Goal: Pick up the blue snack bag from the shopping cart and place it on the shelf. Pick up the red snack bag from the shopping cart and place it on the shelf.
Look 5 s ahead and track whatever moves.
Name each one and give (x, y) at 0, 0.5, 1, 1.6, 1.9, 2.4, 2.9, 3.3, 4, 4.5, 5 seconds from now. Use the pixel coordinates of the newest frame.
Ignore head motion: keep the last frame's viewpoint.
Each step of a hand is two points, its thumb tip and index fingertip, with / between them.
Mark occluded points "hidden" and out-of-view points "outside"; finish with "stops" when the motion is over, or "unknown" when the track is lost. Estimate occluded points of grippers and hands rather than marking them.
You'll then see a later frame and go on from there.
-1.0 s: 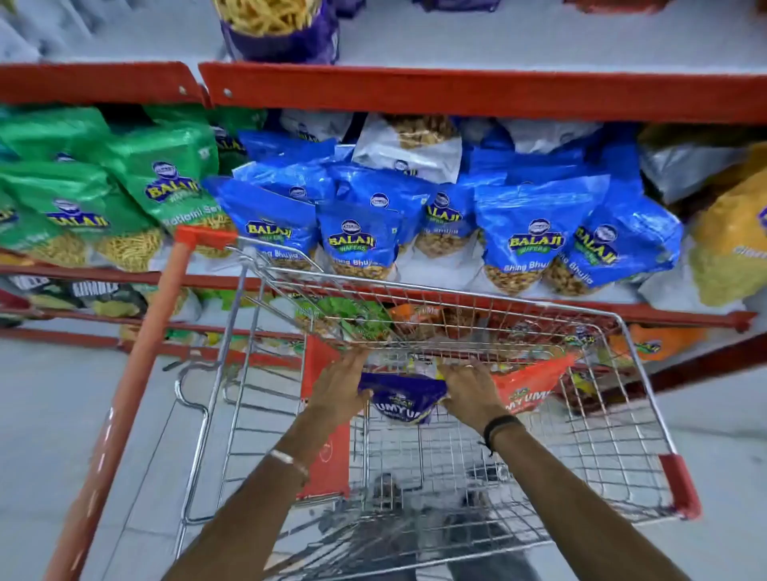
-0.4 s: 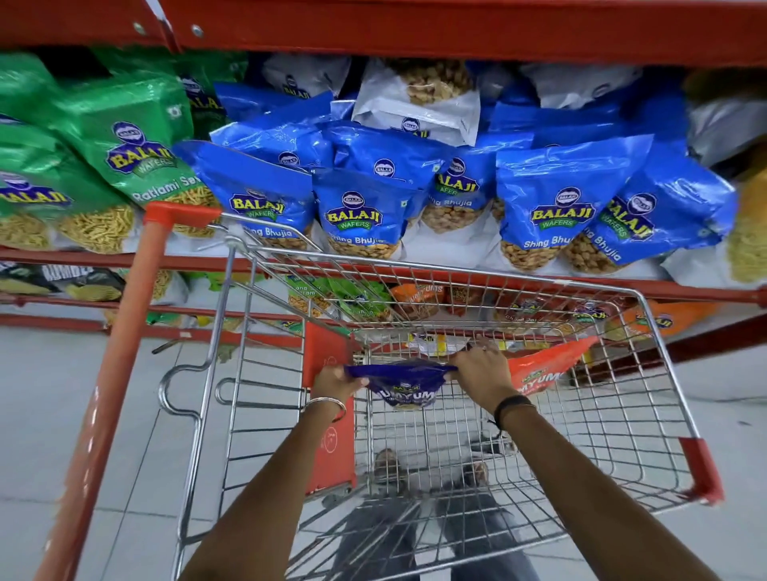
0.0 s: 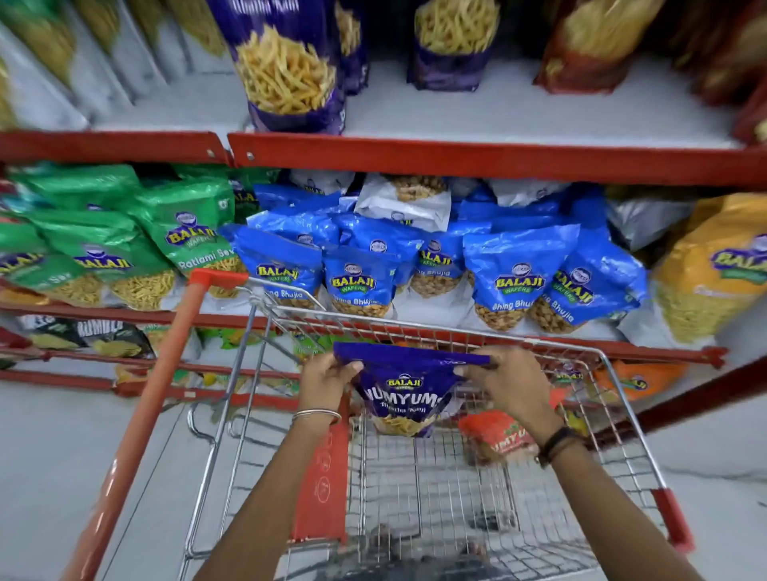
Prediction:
blue Numyums snack bag: (404, 389) (507, 164) outside outside outside (464, 1) (445, 6) stops
red Numyums snack bag: (503, 434) (503, 434) (503, 434) (503, 434) (503, 434) (503, 434) (503, 434) (503, 434) (512, 419) (578, 362) outside
left hand: (357, 369)/(359, 358) (393, 57)/(400, 47) outside (463, 43)/outside (444, 26)/outside (417, 51)/(417, 12) (425, 69)/(403, 31) (464, 339)/(461, 312) (484, 432)/(482, 431) (519, 339)/(516, 346) outside
right hand: (457, 367)/(461, 367) (639, 46)/(659, 15) outside (449, 58)/(482, 17) (477, 29)/outside (506, 98)/(493, 60) (512, 115)/(511, 88) (567, 376)/(559, 371) (553, 416)/(542, 409) (628, 354)/(630, 361) outside

